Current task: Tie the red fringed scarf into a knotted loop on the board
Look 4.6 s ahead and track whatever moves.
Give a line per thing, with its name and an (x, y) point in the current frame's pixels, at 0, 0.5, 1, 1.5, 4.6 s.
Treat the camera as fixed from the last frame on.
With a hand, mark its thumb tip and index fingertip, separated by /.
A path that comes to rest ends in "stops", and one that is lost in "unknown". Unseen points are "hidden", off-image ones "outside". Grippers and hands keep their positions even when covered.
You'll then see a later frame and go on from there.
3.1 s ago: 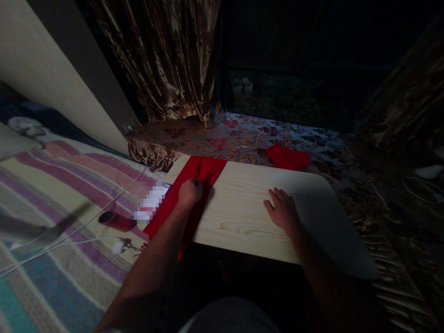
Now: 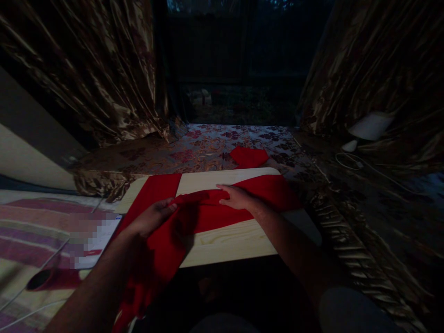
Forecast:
red fringed scarf: (201, 209) (205, 213) (211, 225) (203, 216) (154, 256)
left hand: (182, 207)/(181, 208) (180, 236)/(180, 234) (158, 267)/(151, 275) (120, 237)/(117, 235) outside
right hand: (220, 201)/(216, 189) (250, 174)/(249, 177) (283, 162)/(279, 161) (302, 164)/(298, 158) (283, 178)/(278, 163)

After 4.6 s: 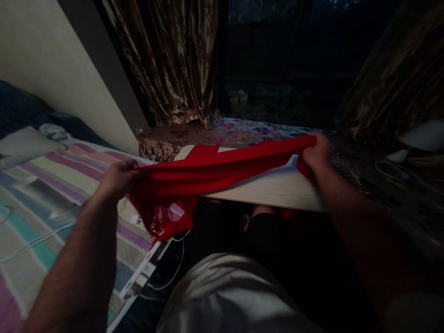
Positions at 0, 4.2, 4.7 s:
red fringed scarf: (212, 171) (249, 173) (320, 165)
left hand: (144, 173)/(138, 173) (240, 174)/(240, 174) (240, 234)/(248, 239)
right hand: (309, 147)/(307, 136) (265, 182)/(263, 170) unknown

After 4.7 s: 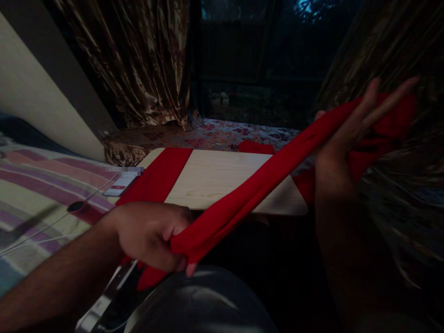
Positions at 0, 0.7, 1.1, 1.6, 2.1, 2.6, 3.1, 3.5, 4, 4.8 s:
red fringed scarf: (281, 166) (235, 129) (223, 129) (222, 156) (225, 157) (226, 157) (229, 156) (225, 155) (226, 156) (221, 153)
left hand: (181, 269)/(191, 276) (160, 120)/(172, 112) (193, 141)/(194, 144) (203, 166)/(200, 159) (204, 167)/(198, 163) (206, 168)/(198, 164) (209, 167)/(199, 154) (265, 199)/(270, 194) (179, 217)/(191, 213) (139, 161)/(164, 149)

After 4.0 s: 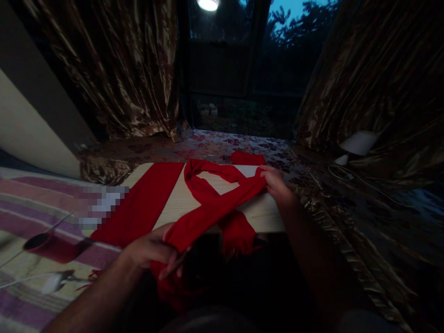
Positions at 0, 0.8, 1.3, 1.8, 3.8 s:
red fringed scarf: (223, 174) (220, 173) (207, 189) (219, 181) (221, 181)
left hand: (175, 257)/(189, 248) (124, 190)/(154, 172) (189, 193)/(207, 198) (220, 225)/(229, 217) (198, 191)/(199, 178)
right hand: (260, 176)/(258, 166) (211, 207)/(201, 185) (198, 197)/(192, 193) unknown

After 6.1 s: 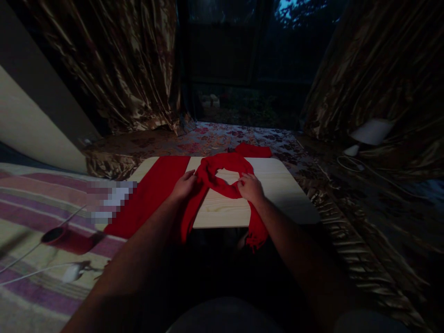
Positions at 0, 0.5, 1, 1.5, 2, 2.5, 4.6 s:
red fringed scarf: (222, 180) (218, 171) (224, 171) (223, 168) (222, 170) (218, 177) (219, 170)
left hand: (198, 174)/(195, 170) (201, 201)/(196, 196) (212, 178)/(209, 174) (214, 178)/(208, 169) (210, 177)/(209, 169) (201, 173)/(205, 167) (193, 170)/(200, 172)
right hand: (240, 181)/(238, 180) (218, 195)/(219, 180) (218, 174)/(216, 179) (218, 188)/(218, 189) (219, 163)/(222, 162) (223, 175)/(221, 175) (212, 189)/(212, 187)

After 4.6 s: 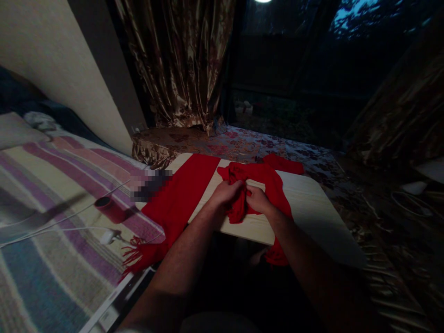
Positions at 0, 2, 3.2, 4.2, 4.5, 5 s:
red fringed scarf: (250, 179) (254, 188) (255, 186) (256, 189) (253, 192) (258, 193)
left hand: (225, 172)/(230, 176) (234, 191)/(227, 200) (242, 182)/(241, 170) (235, 187)/(239, 186) (226, 206)/(225, 204) (255, 213)/(265, 194)
right hand: (239, 195)/(239, 193) (247, 180)/(250, 182) (243, 191)/(242, 187) (253, 182)/(240, 172) (238, 198)/(234, 187) (287, 249)/(262, 233)

